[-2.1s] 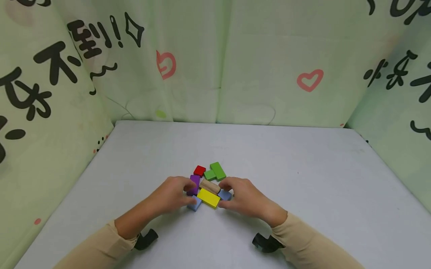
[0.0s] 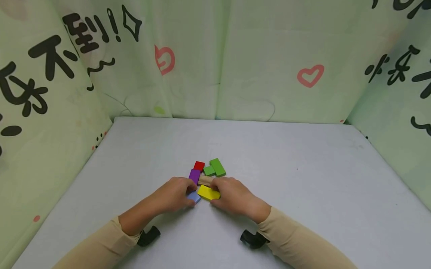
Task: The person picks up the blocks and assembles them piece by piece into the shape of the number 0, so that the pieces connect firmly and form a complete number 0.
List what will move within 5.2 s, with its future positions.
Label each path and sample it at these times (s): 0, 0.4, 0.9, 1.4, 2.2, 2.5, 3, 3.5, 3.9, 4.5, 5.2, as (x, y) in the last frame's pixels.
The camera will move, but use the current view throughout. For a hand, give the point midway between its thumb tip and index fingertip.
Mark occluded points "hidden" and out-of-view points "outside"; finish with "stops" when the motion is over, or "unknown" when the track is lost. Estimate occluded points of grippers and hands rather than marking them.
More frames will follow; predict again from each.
yellow rectangular block: (209, 194) (213, 197) (218, 201) (218, 203) (218, 205) (218, 206) (218, 204) (218, 205) (217, 208) (215, 212) (210, 220)
right hand: (218, 195) (222, 195) (226, 200) (227, 202) (227, 203) (227, 204) (227, 202) (227, 202) (225, 205) (223, 209) (219, 217)

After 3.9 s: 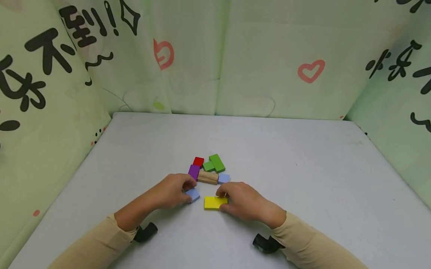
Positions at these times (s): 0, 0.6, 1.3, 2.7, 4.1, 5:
yellow rectangular block: (216, 203) (214, 208) (209, 215) (204, 210) stops
right hand: (225, 200) (223, 205) (218, 212) (213, 208) (213, 207) (228, 181)

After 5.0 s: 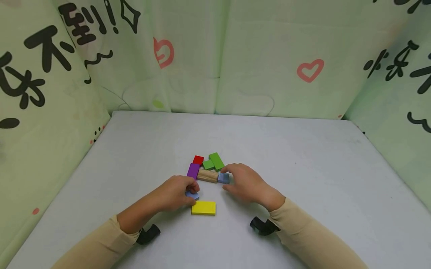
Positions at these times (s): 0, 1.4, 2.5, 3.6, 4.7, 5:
light blue square block: (224, 178) (227, 174) (229, 175) (224, 192) (218, 197) (218, 197)
right hand: (228, 179) (231, 171) (236, 172) (230, 190) (224, 196) (224, 197)

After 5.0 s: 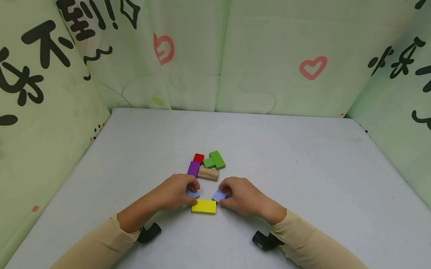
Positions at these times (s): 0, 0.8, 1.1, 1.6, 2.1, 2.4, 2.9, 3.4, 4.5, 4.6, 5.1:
natural wood rectangular block: (208, 173) (208, 173) (208, 173) (208, 173) (208, 173) (208, 173) (208, 173) (209, 174) (218, 174) (219, 175) (223, 177)
right hand: (225, 195) (224, 195) (222, 193) (221, 195) (221, 193) (223, 186) (223, 175) (222, 173) (229, 176) (230, 177) (235, 179)

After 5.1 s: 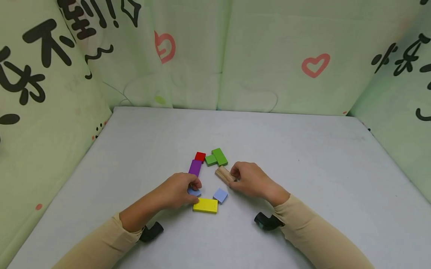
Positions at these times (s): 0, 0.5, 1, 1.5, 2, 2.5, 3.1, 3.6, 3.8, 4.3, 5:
right hand: (236, 178) (233, 175) (229, 171) (229, 167) (230, 166) (232, 166) (234, 170) (234, 175) (234, 176) stops

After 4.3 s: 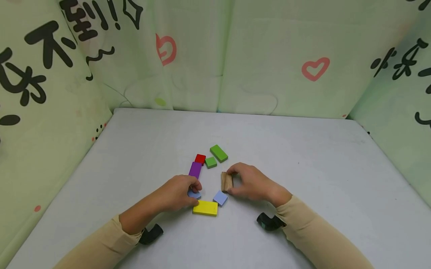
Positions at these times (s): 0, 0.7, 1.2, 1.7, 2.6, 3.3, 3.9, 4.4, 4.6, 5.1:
right hand: (234, 180) (233, 181) (233, 181) (233, 181) (233, 179) (231, 176) (228, 166) (225, 162) (223, 161) (217, 160)

